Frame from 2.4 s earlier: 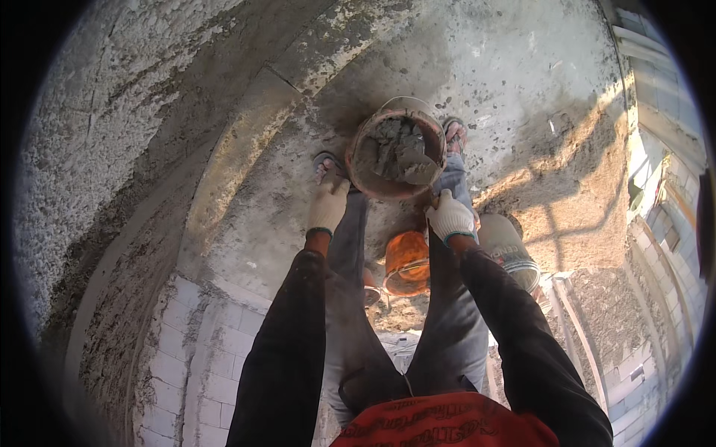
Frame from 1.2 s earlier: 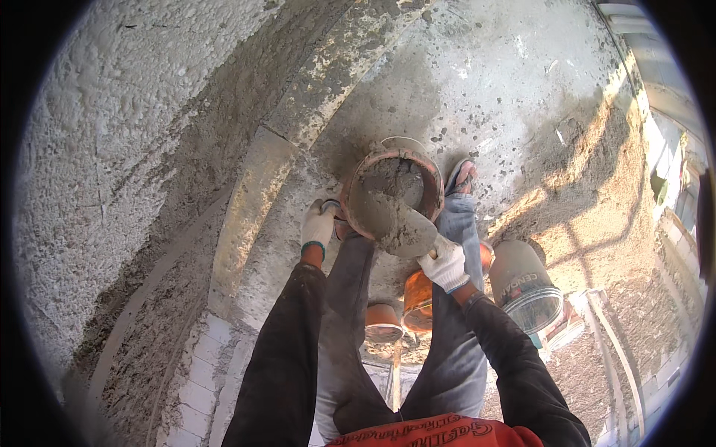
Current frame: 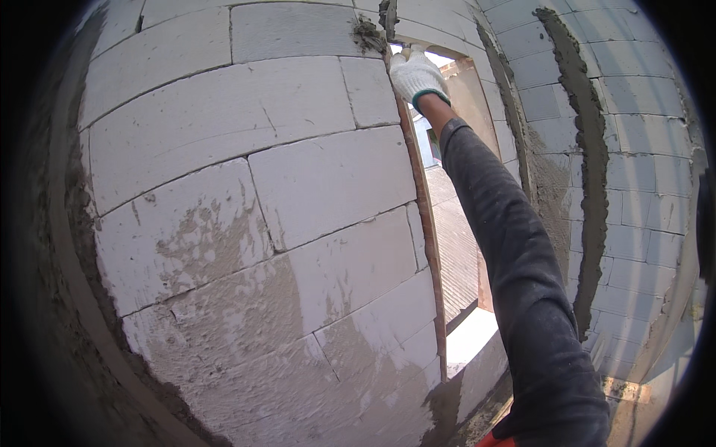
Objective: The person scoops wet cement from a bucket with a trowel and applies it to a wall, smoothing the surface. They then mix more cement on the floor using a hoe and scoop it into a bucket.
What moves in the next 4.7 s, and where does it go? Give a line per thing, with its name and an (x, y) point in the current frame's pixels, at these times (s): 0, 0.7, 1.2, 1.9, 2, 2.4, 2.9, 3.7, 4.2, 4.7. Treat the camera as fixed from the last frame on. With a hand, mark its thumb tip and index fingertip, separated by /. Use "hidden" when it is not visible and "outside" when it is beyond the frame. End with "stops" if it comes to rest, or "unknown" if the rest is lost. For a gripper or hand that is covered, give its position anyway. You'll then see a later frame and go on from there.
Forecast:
pointed steel trowel with wooden handle: (387, 47) (368, 52) (376, 36) (379, 160) (407, 273) outside outside outside outside hidden
left hand: (373, 360)/(359, 355) (381, 354)/(369, 350) (389, 359)/(379, 355) (395, 372)/(389, 367) (400, 379)/(396, 373) outside outside outside outside unknown
right hand: (397, 57)/(411, 52) (380, 78)/(387, 70) (399, 48)/(406, 54) (406, 202)/(406, 198) (421, 318)/(418, 313) outside outside unknown

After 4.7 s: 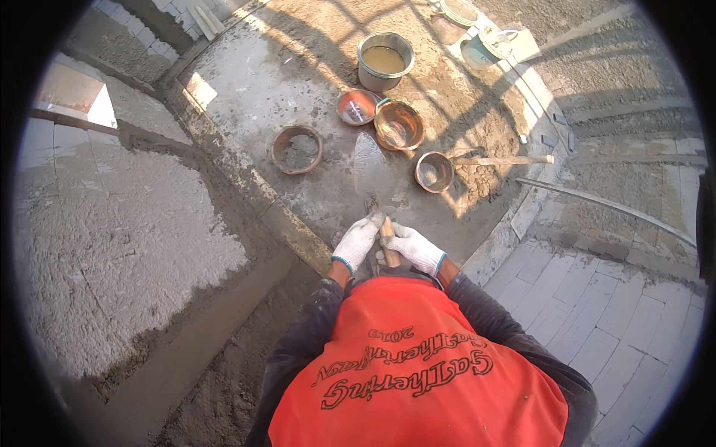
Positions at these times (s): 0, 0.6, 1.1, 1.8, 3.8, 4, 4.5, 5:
pointed steel trowel with wooden handle: (375, 190) (478, 266) (456, 184) (471, 195) (330, 177) (356, 180) (361, 229) (347, 172)
cement-coated reddish bucket with wire handle: (298, 150) (298, 150) (298, 150) (301, 139) (356, 213) (356, 218) (348, 227) (353, 222)
left hand: (379, 217)/(385, 218) (293, 267)/(284, 262) (311, 235)/(309, 239) (304, 166)/(294, 177) (369, 238)/(366, 242) (370, 236)/(361, 240) (370, 253)/(365, 252) (373, 238)/(367, 242)
right hand: (384, 239)/(376, 234) (470, 280)/(471, 283) (461, 202)/(465, 205) (473, 203)/(480, 211) (347, 169)/(338, 168) (365, 165)/(362, 163) (383, 224)/(391, 223) (376, 162)/(368, 157)

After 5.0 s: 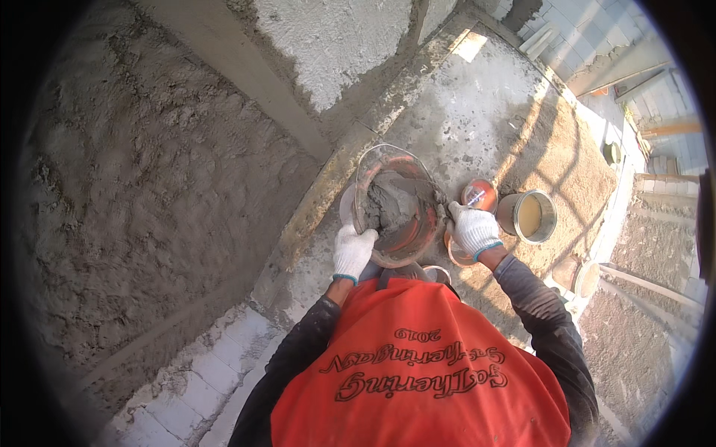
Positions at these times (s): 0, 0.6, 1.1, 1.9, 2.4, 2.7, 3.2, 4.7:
pointed steel trowel with wooden handle: (434, 199) (419, 200) (406, 225) (392, 220) (480, 206) (434, 164) (374, 138) (377, 220)
cement-coated reddish bucket with wire handle: (397, 210) (404, 222) (404, 217) (404, 212) (352, 205) (318, 200) (315, 191) (400, 209)
left hand: (375, 234)/(369, 230) (383, 236)/(374, 222) (377, 240)/(369, 232) (356, 235)/(347, 221) (301, 239)/(295, 234) (281, 242)/(277, 237) (298, 237)/(295, 233) (341, 235)/(336, 223)
right hand: (448, 225)/(451, 217) (429, 221)/(435, 214) (421, 249)/(426, 246) (407, 251)/(411, 254) (464, 222)/(464, 221) (404, 170)/(414, 175) (374, 173)/(381, 173) (389, 249)/(389, 256)

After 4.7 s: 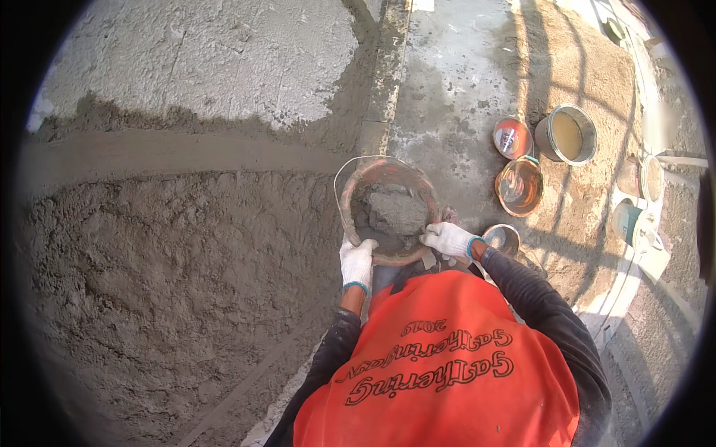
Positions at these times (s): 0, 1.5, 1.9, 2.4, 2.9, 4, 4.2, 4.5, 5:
pointed steel trowel with wooden handle: (403, 215) (411, 196) (448, 192) (413, 220) (416, 212) (408, 201) (408, 203) (441, 192) (402, 258)
cement-coated reddish bucket with wire handle: (389, 211) (395, 216) (409, 213) (403, 213) (373, 217) (379, 225) (390, 224) (407, 228) (393, 231)
left hand: (374, 242)/(367, 233) (382, 246)/(379, 247) (399, 248)/(389, 237) (390, 249)/(381, 240) (360, 245)/(352, 235) (373, 252)/(365, 244) (386, 251)/(372, 239) (403, 257)/(385, 238) (391, 268)/(383, 258)
right hand: (424, 238)/(429, 244) (426, 208)/(430, 202) (457, 209)/(462, 201) (425, 250)/(432, 256) (435, 216)/(432, 220) (426, 210)/(429, 199) (434, 219)/(434, 209) (455, 209)/(458, 200) (422, 274)/(429, 275)

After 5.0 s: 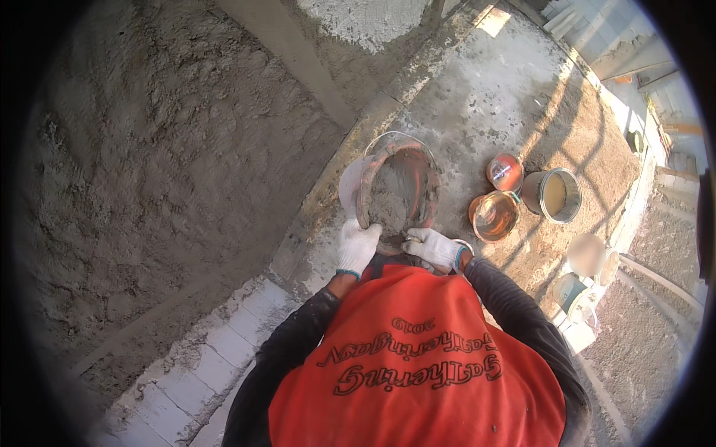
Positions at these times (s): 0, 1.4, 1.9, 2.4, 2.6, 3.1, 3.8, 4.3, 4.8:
pointed steel trowel with wooden handle: (392, 223) outside (414, 165) (484, 181) (459, 206) (448, 185) (544, 157) (361, 3) (469, 163)
cement-coated reddish bucket with wire handle: (393, 193) (330, 157) (394, 160) (480, 189) (492, 188) (456, 172) (369, 151) (327, 150) (430, 135)
left hand: (377, 228)/(369, 216) (299, 179)/(294, 167) (366, 159)/(367, 129) (459, 170)/(466, 148) (477, 171)/(484, 147) (427, 165)/(430, 131) (338, 163)/(331, 141) (310, 164)/(300, 144) (420, 143)/(418, 122)
right hand: (406, 246)/(411, 250) outside (427, 186)/(432, 179) (480, 204)/(486, 199) (455, 217)/(452, 222) (451, 218)/(446, 227) (516, 165)/(511, 166) (340, 24)/(346, 32) (471, 167)/(478, 162)

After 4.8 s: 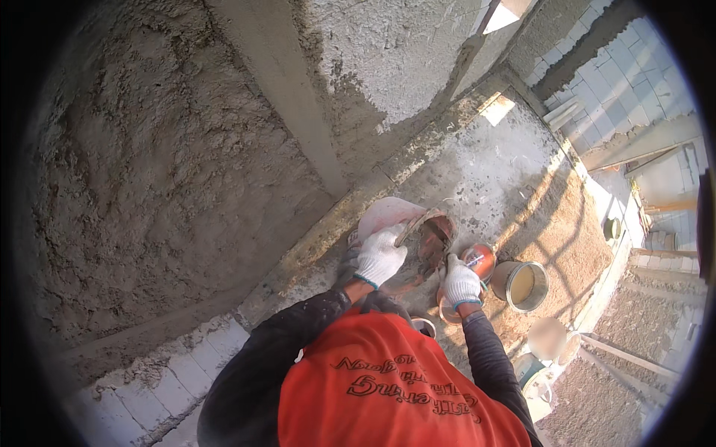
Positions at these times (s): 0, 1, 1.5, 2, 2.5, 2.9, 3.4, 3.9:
pointed steel trowel with wooden handle: (441, 264) (455, 295) (443, 273) (515, 245) (403, 116) (430, 280) (507, 250) (492, 287)
cement-coated reddish bucket with wire handle: (412, 240) (483, 282) (442, 261) (350, 228) (340, 224) (424, 220) (495, 251) (505, 264)
left hand: (402, 247)/(403, 226) (461, 277)/(470, 253) (421, 253)/(422, 226) (329, 239)/(322, 217) (321, 230)/(316, 215) (415, 225)/(408, 210) (486, 239)/(482, 227) (485, 256)/(506, 229)
right hand: (442, 268)/(449, 264) (451, 315)/(444, 321) (443, 306)/(434, 308) (488, 246)/(488, 251) (385, 141)/(385, 147) (444, 292)/(449, 288) (506, 280)/(511, 276) (491, 314)/(484, 318)

